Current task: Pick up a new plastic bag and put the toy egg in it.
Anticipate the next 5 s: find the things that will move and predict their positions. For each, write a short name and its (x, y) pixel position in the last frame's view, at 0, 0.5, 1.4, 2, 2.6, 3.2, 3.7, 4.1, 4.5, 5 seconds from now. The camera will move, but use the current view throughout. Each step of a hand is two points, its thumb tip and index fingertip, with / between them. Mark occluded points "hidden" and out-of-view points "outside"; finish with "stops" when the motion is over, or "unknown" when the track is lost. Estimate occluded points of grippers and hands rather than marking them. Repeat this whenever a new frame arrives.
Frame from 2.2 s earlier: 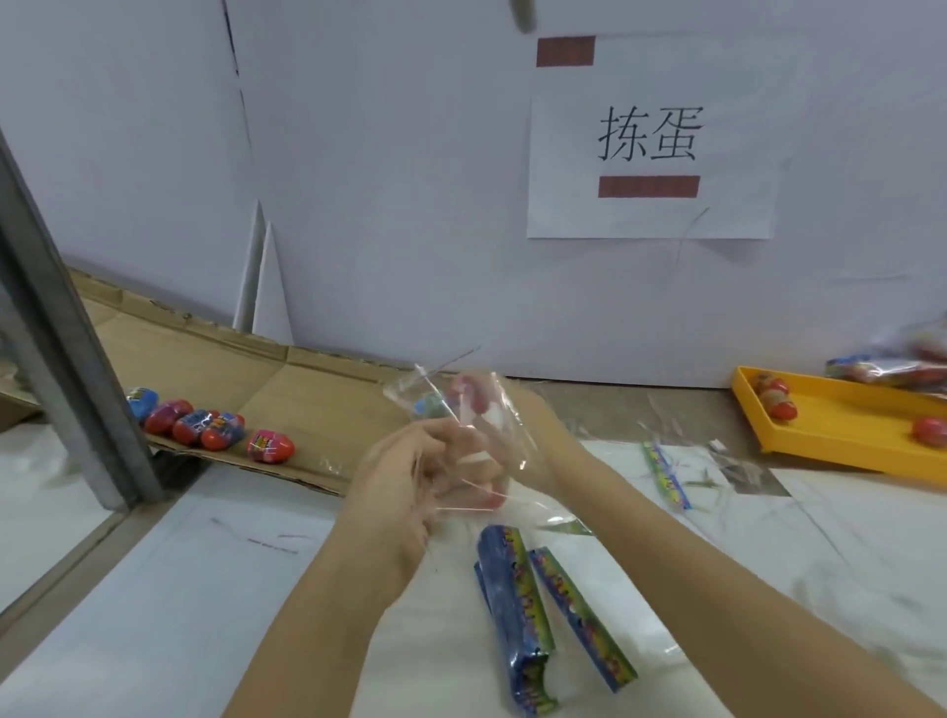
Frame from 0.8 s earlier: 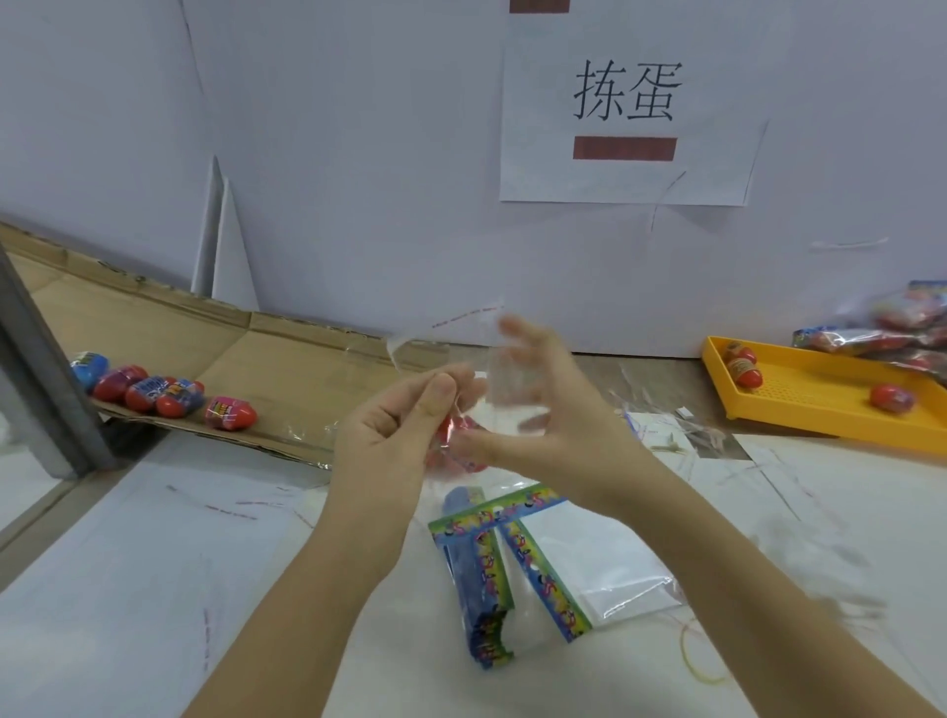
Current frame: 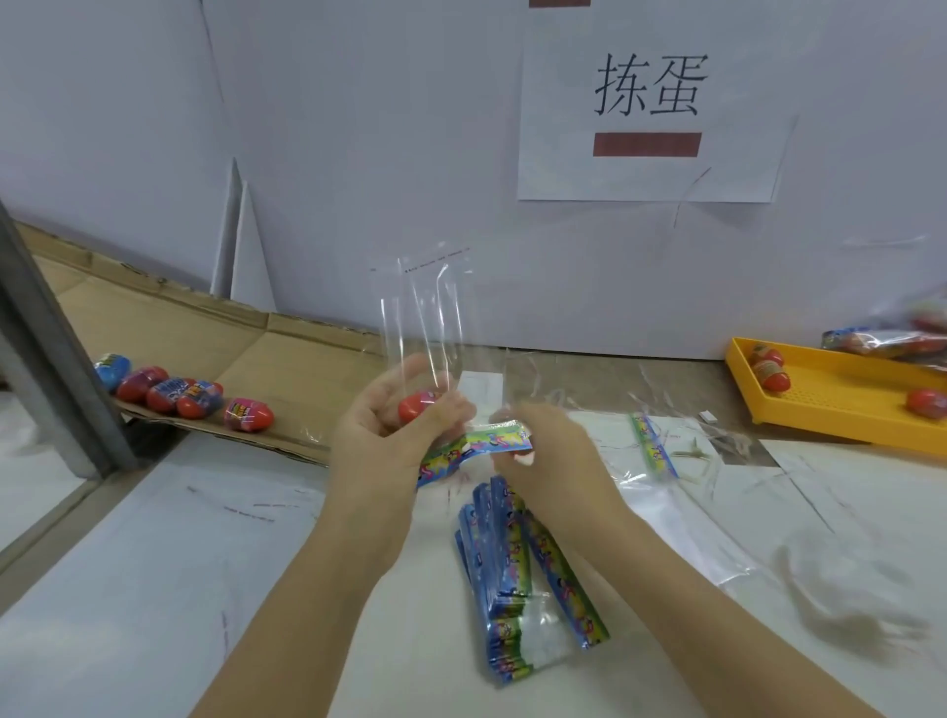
clear plastic bag with colorful header: (436, 363) (531, 395) (544, 392) (547, 394) (546, 392) (541, 400) (521, 383) (541, 380) (538, 400) (387, 343)
red toy egg with pink label: (422, 410) (489, 441) (507, 446) (509, 449) (501, 437) (508, 444) (493, 427) (501, 432) (496, 429) (358, 392)
red toy egg with gray label: hidden (566, 310) (594, 292) (591, 320) (639, 277) (579, 304) (562, 345) (531, 394) (556, 430) (414, 372)
left hand: (462, 405)/(433, 356) (530, 471)/(509, 387) (543, 489)/(527, 382) (556, 485)/(541, 383) (539, 470)/(524, 385) (557, 473)/(538, 385) (548, 448)/(511, 372) (542, 462)/(517, 375) (564, 467)/(527, 381) (413, 381)/(413, 361)
right hand: (496, 442)/(492, 432) (580, 282)/(571, 278) (614, 265)/(603, 246) (635, 273)/(587, 296) (681, 217)/(648, 255) (599, 275)/(587, 273) (568, 299)/(571, 326) (614, 255)/(616, 209) (508, 390)/(509, 362) (459, 472)/(442, 426)

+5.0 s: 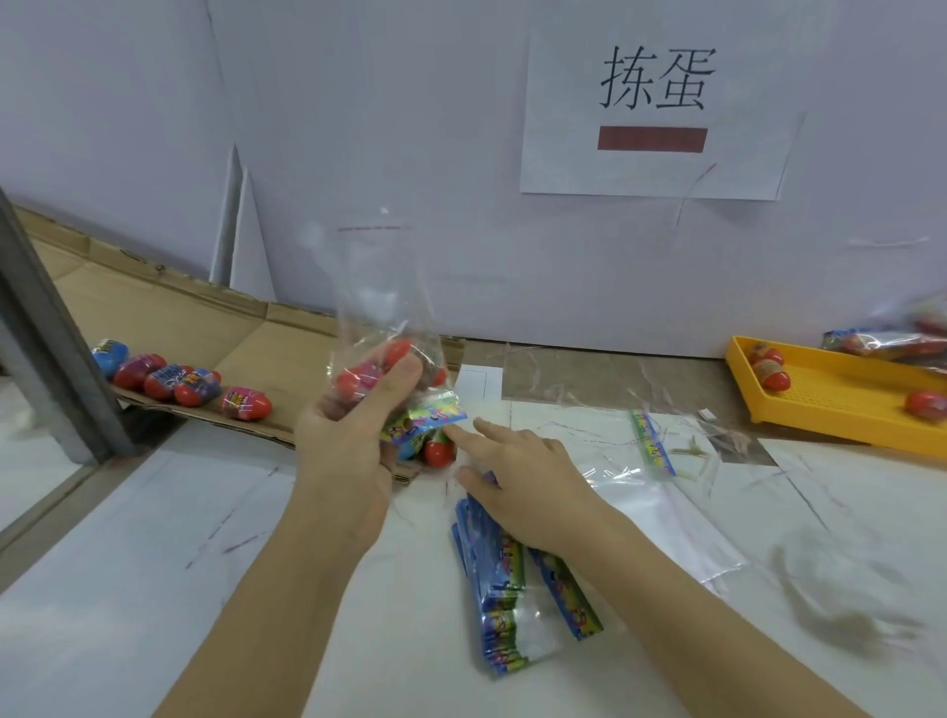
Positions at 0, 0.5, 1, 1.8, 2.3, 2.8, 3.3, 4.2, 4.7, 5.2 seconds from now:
clear plastic bag with colorful header: (388, 333) (437, 348) (466, 357) (459, 340) (346, 314) (459, 340) (466, 371) (364, 320) (362, 326) (389, 330)
red toy egg with pink label: (358, 382) (399, 394) (418, 399) (425, 398) (328, 374) (408, 397) (422, 406) (346, 385) (344, 386) (358, 389)
red toy egg with gray label: (414, 363) (456, 384) (471, 396) (489, 396) (380, 343) (471, 383) (445, 371) (400, 350) (398, 352) (421, 361)
red toy egg with green label: (436, 449) (440, 461) (579, 304) (470, 346) (326, 319) (439, 355) (460, 371) (347, 332) (348, 334) (372, 339)
blue toy egg with green label: hidden hidden hidden hidden (433, 444) (522, 208) (480, 328) (372, 291) (373, 293) (402, 301)
left hand: (414, 371)/(414, 352) (461, 391)/(436, 351) (486, 407)/(439, 329) (486, 407)/(459, 340) (355, 344)/(349, 316) (466, 391)/(435, 336) (486, 407)/(463, 336) (366, 341)/(373, 319) (368, 347)/(355, 318) (389, 354)/(372, 319)
right hand: (457, 465)/(441, 419) (443, 454)/(441, 414) (584, 295)/(581, 286) (584, 253)/(563, 180) (444, 458)/(436, 431) (552, 174)/(560, 146) (492, 255)/(478, 296) (364, 520)/(378, 469) (549, 413)/(530, 386) (594, 388)/(611, 286)

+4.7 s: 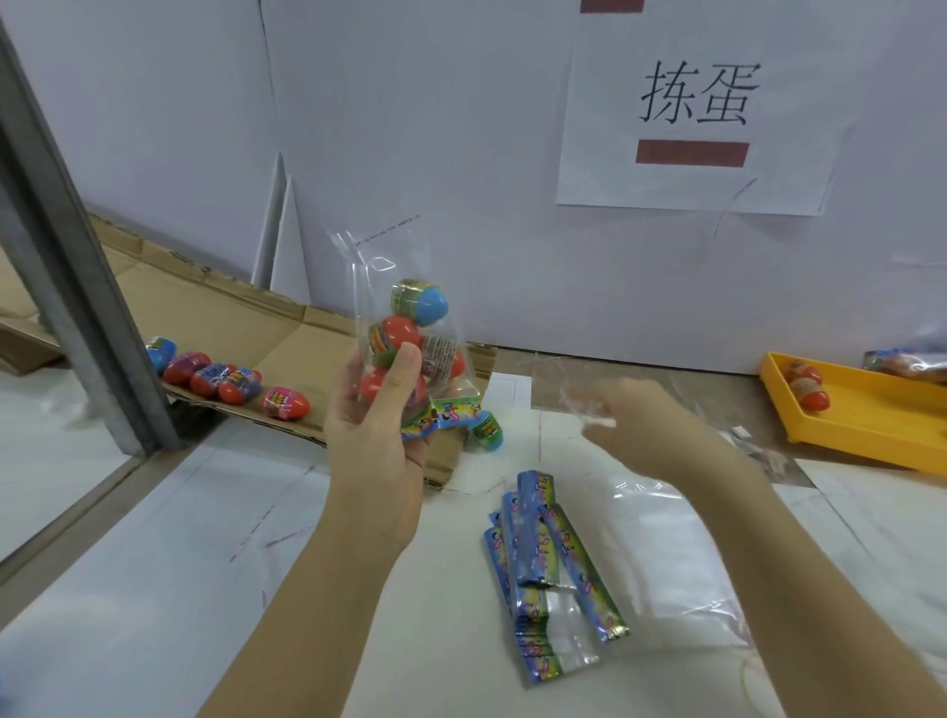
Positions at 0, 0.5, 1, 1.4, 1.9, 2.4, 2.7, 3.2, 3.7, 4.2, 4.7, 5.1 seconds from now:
clear plastic bag with colorful header: (407, 333) (433, 338) (545, 381) (516, 412) (510, 419) (518, 437) (502, 436) (478, 434) (496, 444) (508, 457) (519, 459) (530, 460)
red toy egg with pink label: (388, 391) (401, 394) (531, 440) (488, 453) (483, 472) (481, 483) (480, 489) (465, 479) (482, 496) (493, 504) (500, 508) (512, 505)
red toy egg with gray label: (441, 360) (463, 369) (576, 424) (547, 440) (523, 462) (517, 473) (514, 479) (507, 461) (525, 480) (537, 489) (544, 494) (559, 495)
red toy egg with green label: (394, 340) (417, 346) (536, 394) (501, 409) (494, 435) (499, 457) (489, 450) (468, 438) (489, 455) (500, 461) (507, 466) (524, 466)
blue toy egg with green label: (419, 302) (447, 310) (577, 368) (549, 398) (530, 415) (537, 442) (514, 426) (494, 412) (518, 428) (528, 435) (539, 441) (554, 440)
thin clear adhesive backing strip: hidden hidden hidden hidden hidden (531, 353) (699, 293) (748, 341) (814, 406) (906, 496) outside hidden
left hand: (414, 354)/(399, 325) (435, 362)/(415, 326) (544, 425)/(536, 361) (489, 392)/(517, 374) (487, 378)/(476, 321) (508, 409)/(519, 340) (454, 398)/(479, 341) (435, 390)/(439, 347) (463, 400)/(467, 350) (472, 402)/(479, 356) (480, 405)/(489, 358) (499, 404)/(498, 357)
right hand: (581, 424)/(562, 396) (628, 401)/(647, 299) (549, 311)/(544, 316) (517, 364)/(511, 346) (521, 330)/(529, 290) (539, 319)/(537, 350) (754, 268)/(744, 262) (694, 433)/(659, 410) (720, 398)/(709, 404) (776, 359)/(661, 376) (741, 342)/(691, 387) (755, 393)/(758, 400)

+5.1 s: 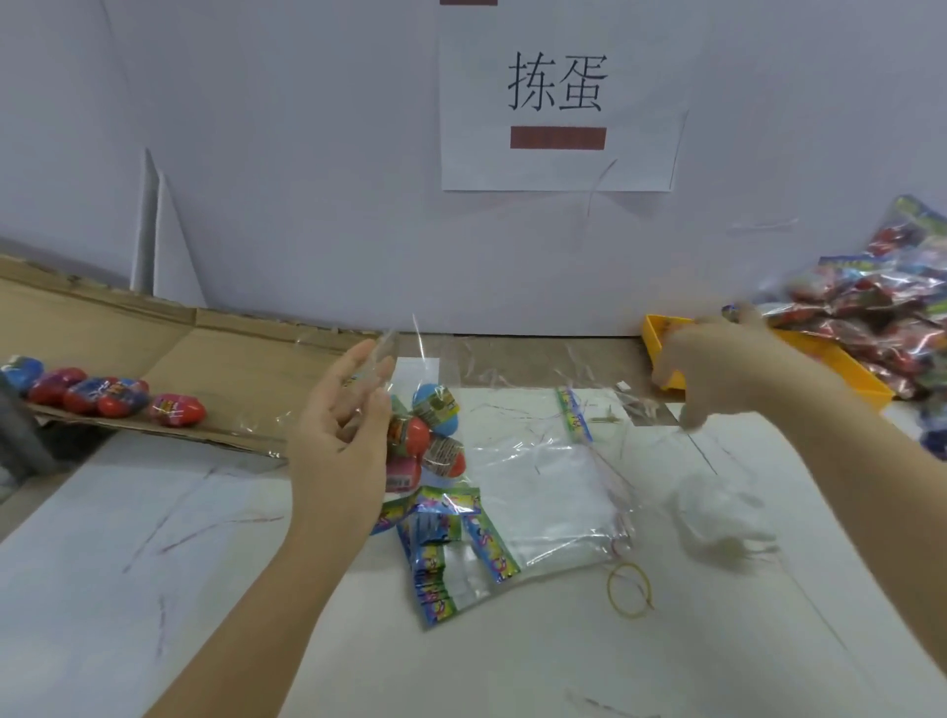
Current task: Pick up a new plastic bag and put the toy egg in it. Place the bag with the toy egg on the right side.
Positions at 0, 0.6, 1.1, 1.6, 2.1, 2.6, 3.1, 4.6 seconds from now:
clear plastic bag with colorful header: (414, 429) (470, 417) (484, 442) (494, 449) (502, 452) (506, 465) (500, 476) (545, 456)
red toy egg with pink label: (400, 472) (445, 457) (465, 485) (471, 475) (479, 484) (484, 501) (471, 499) (521, 472)
red toy egg with gray label: (442, 457) (498, 449) (519, 466) (522, 467) (531, 469) (539, 482) (536, 485) (578, 461)
red toy egg with green label: (408, 435) (454, 417) (461, 440) (474, 436) (479, 439) (481, 450) (471, 446) (524, 425)
blue toy egg with green label: (435, 409) (490, 395) (500, 410) (516, 413) (522, 414) (525, 424) (522, 419) (574, 405)
left hand: (383, 382)/(372, 337) (417, 397)/(430, 377) (437, 392)/(435, 389) (427, 398)/(435, 394) (436, 413)/(449, 375) (434, 405)/(457, 358) (415, 404)/(446, 424) (493, 447)/(462, 398)
right hand: (612, 349)/(622, 355) (508, 383)/(499, 388) (524, 398)/(524, 402) (535, 387)/(529, 388) (553, 397)/(539, 379) (556, 405)/(539, 385) (558, 399)/(560, 407) (575, 399)/(551, 384)

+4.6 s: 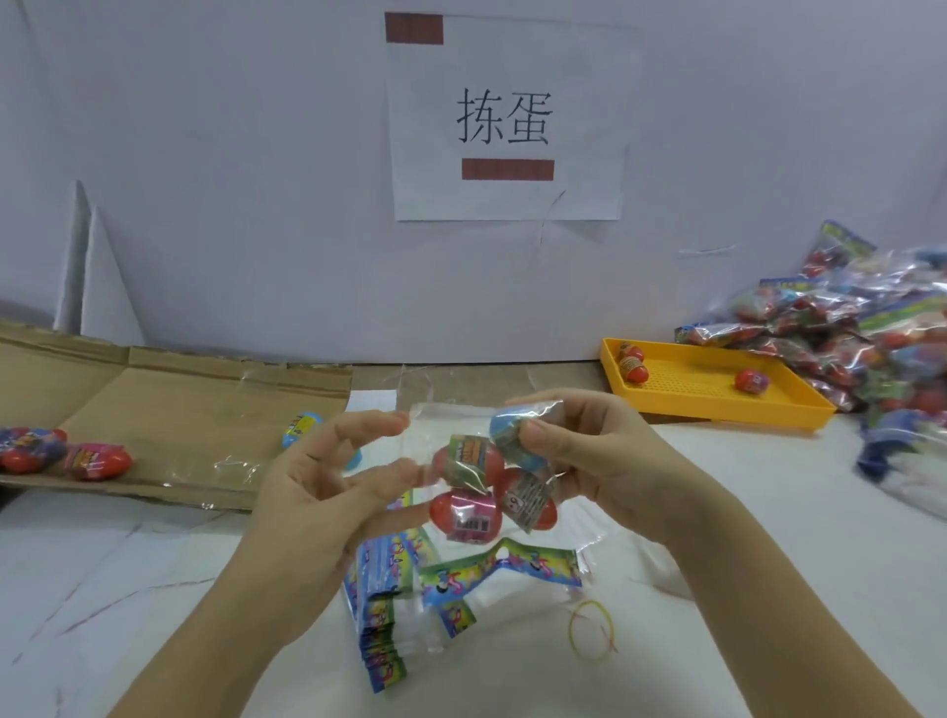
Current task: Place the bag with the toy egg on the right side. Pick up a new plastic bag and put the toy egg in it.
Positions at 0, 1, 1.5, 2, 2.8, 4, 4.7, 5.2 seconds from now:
clear plastic bag with colorful header: (511, 600) (464, 552) (360, 443) (359, 460) (361, 486) (423, 548) (426, 539) (430, 543)
blue toy egg with green label: hidden (335, 451) (377, 420) (408, 396) (581, 452) (570, 410) (469, 449) (429, 496)
left hand: (432, 492)/(404, 437) (488, 572)/(451, 469) (339, 430)/(342, 426) (351, 447)/(329, 415) (358, 434)/(376, 429) (438, 505)/(430, 477) (470, 519)/(448, 433) (476, 509)/(455, 423)
right hand: (518, 434)/(497, 418) (513, 526)/(497, 482) (447, 412)/(445, 359) (400, 399)/(388, 382) (548, 449)/(559, 446) (540, 452)/(576, 388) (447, 481)/(464, 433) (436, 494)/(435, 481)

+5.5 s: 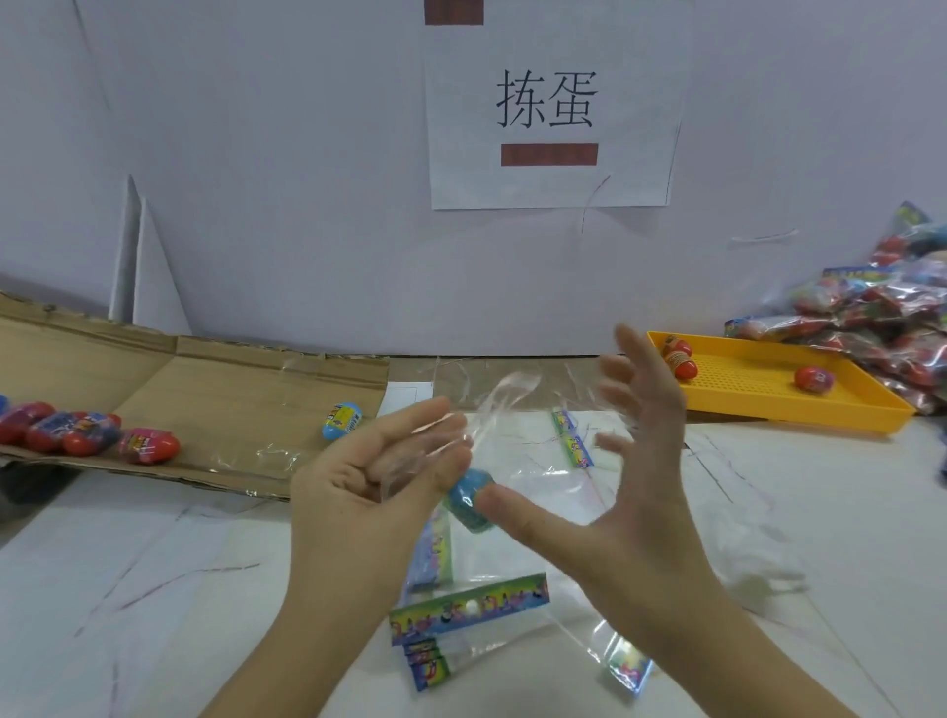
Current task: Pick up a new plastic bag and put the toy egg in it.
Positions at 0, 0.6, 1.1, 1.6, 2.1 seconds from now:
clear plastic bag with colorful header: (466, 511) (486, 443) (469, 451) (303, 377) (381, 411)
blue toy egg with green label: (472, 500) (494, 510) (486, 492) (315, 412) (362, 452)
blue toy egg with yellow label: (340, 422) (340, 422) (340, 422) (406, 346) (473, 269)
left hand: (474, 470)/(465, 410) (499, 484)/(518, 470) (493, 501)/(489, 424) (354, 429)/(292, 340) (412, 463)/(357, 375)
right hand: (474, 502)/(565, 339) (502, 484)/(503, 422) (524, 471)/(530, 394) (372, 426)/(353, 376) (482, 261)/(488, 233)

